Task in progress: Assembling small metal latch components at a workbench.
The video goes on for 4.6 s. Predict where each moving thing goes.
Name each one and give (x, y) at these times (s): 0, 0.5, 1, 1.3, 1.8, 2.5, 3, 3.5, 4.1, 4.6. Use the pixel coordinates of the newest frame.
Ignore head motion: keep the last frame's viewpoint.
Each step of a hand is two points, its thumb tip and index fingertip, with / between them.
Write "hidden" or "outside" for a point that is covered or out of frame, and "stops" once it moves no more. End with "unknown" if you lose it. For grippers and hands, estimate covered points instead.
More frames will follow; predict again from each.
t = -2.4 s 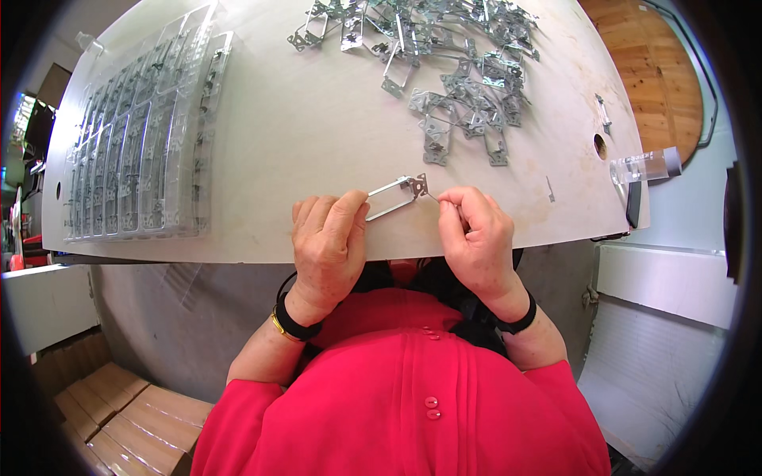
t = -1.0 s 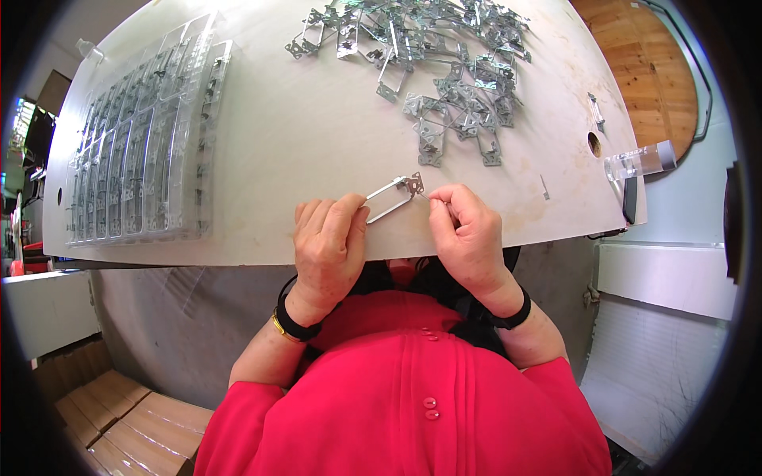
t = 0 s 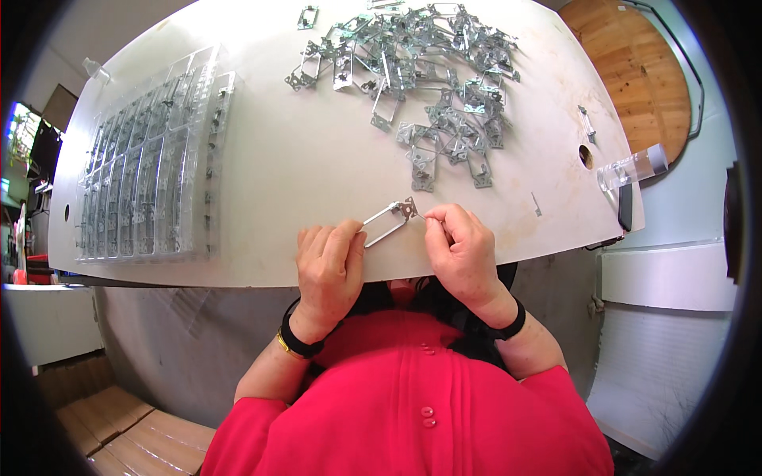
thin metal pin tool: (423, 215) (419, 218) (417, 217) (418, 216) (425, 214) (423, 219) (423, 216) (422, 217) (444, 200) (480, 205)
right hand: (431, 223)/(430, 218) (425, 225)/(425, 221) (425, 222)/(425, 220) (425, 222)/(425, 220) (434, 219)/(433, 218) (434, 225)/(434, 223) (431, 221)/(431, 218) (432, 221)/(431, 220) (456, 205)/(456, 205) (494, 208)/(490, 209)

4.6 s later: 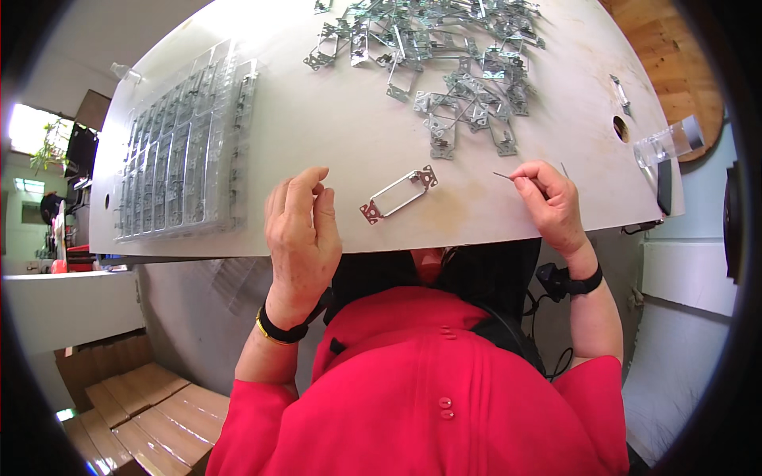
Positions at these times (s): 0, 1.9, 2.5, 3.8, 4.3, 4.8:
metal bracket frame: (399, 195) (407, 201) (414, 194) stops
thin metal pin tool: (505, 176) (501, 185) (498, 185) (454, 179) stops
left hand: (321, 191)/(321, 172) (376, 212)/(362, 201) (385, 206)/(377, 195) (393, 205)/(384, 203) stops
right hand: (520, 180)/(516, 180) (517, 190)/(513, 187) (510, 190)/(509, 189) (468, 190)/(464, 180) (471, 195)/(462, 181) (471, 196)/(462, 179)

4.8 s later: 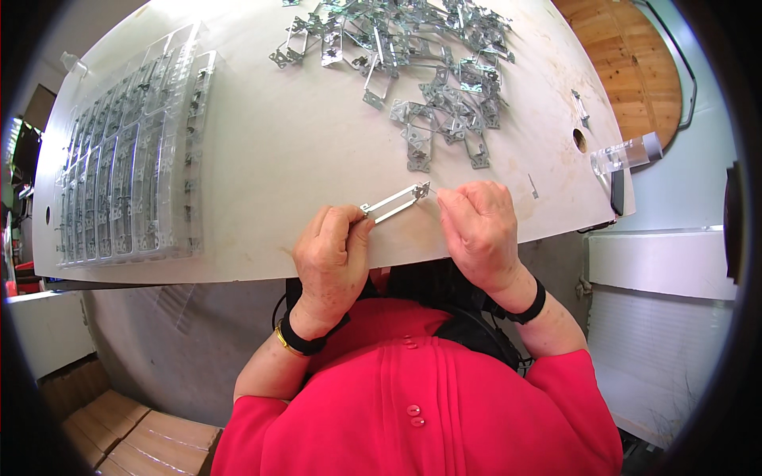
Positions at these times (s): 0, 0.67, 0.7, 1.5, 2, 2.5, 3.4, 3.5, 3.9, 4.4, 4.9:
metal bracket frame: (393, 205) (393, 203) (391, 202) (391, 203) (391, 203) (390, 202) (390, 205) (389, 204) (388, 205) (392, 206) (351, 191)
right hand: (448, 208)/(442, 192) (445, 209)/(439, 194) (445, 209)/(439, 194) (444, 206)/(439, 194) (443, 207)/(438, 195) (441, 207)/(437, 199) (452, 209)/(449, 200) (450, 207)/(447, 199) (447, 205)/(446, 197) (448, 206)/(447, 201) (424, 196)/(428, 195)

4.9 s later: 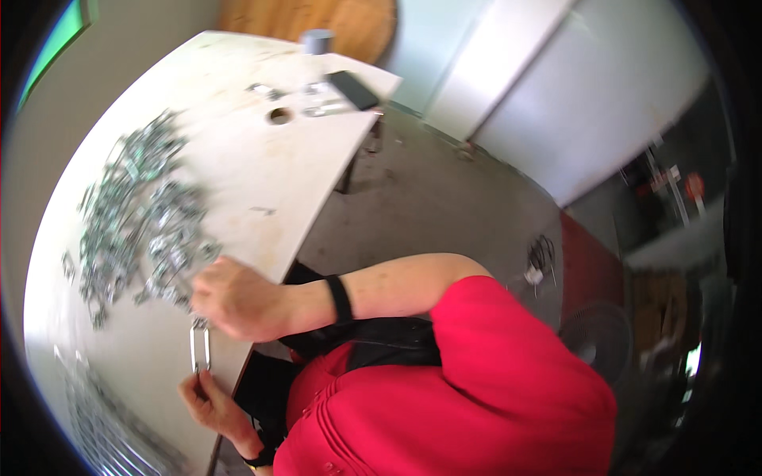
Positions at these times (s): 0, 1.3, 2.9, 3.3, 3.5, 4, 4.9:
metal bracket frame: (200, 347) (184, 337) (206, 349) stops
left hand: (199, 373)/(202, 379) (186, 351)/(183, 354) (212, 373)/(209, 381) stops
right hand: (212, 316)/(211, 314) (189, 321)/(193, 314) (220, 314)/(209, 316) (218, 315)/(206, 316) (223, 319)/(212, 322) (215, 319)/(206, 321) (218, 315)/(209, 317)

